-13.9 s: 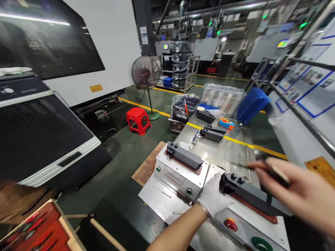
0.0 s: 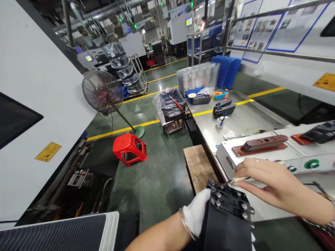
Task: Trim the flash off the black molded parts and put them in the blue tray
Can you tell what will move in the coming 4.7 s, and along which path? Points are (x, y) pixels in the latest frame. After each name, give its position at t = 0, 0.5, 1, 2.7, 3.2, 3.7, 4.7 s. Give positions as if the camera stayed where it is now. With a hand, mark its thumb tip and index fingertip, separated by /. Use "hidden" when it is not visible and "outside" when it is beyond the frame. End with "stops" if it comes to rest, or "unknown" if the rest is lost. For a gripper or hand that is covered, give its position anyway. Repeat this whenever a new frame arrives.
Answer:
black molded part: (228, 222) (225, 219) (203, 186) (177, 158) (155, 150) (152, 137) (173, 108)
small trimming knife: (238, 180) (228, 164) (213, 189) (181, 152) (163, 134) (162, 134) (185, 103)
left hand: (222, 191)/(226, 195) (220, 188)/(227, 191) (185, 175)/(200, 173) (171, 146)/(184, 151) (164, 137)/(168, 141) (159, 127)/(160, 132) (171, 103)/(177, 107)
right hand: (235, 177)/(236, 180) (234, 167)/(228, 168) (219, 201)/(214, 192) (186, 161)/(182, 151) (166, 135)/(163, 134) (161, 137)/(164, 134) (185, 106)/(184, 104)

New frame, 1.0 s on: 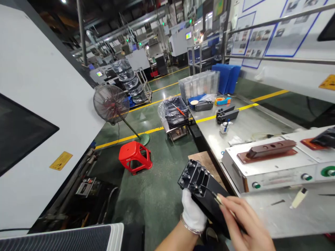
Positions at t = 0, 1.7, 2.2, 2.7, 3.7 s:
black molded part: (207, 195) (180, 166) (159, 158) (156, 145) (175, 117)
small trimming knife: (217, 199) (184, 160) (166, 142) (165, 142) (187, 111)
left hand: (188, 184)/(204, 182) (174, 154)/(187, 158) (167, 145)/(171, 149) (162, 136)/(164, 140) (173, 111)/(180, 116)
right hand: (224, 212)/(219, 202) (189, 169)/(185, 159) (169, 143)/(166, 143) (165, 145)/(167, 142) (187, 114)/(186, 112)

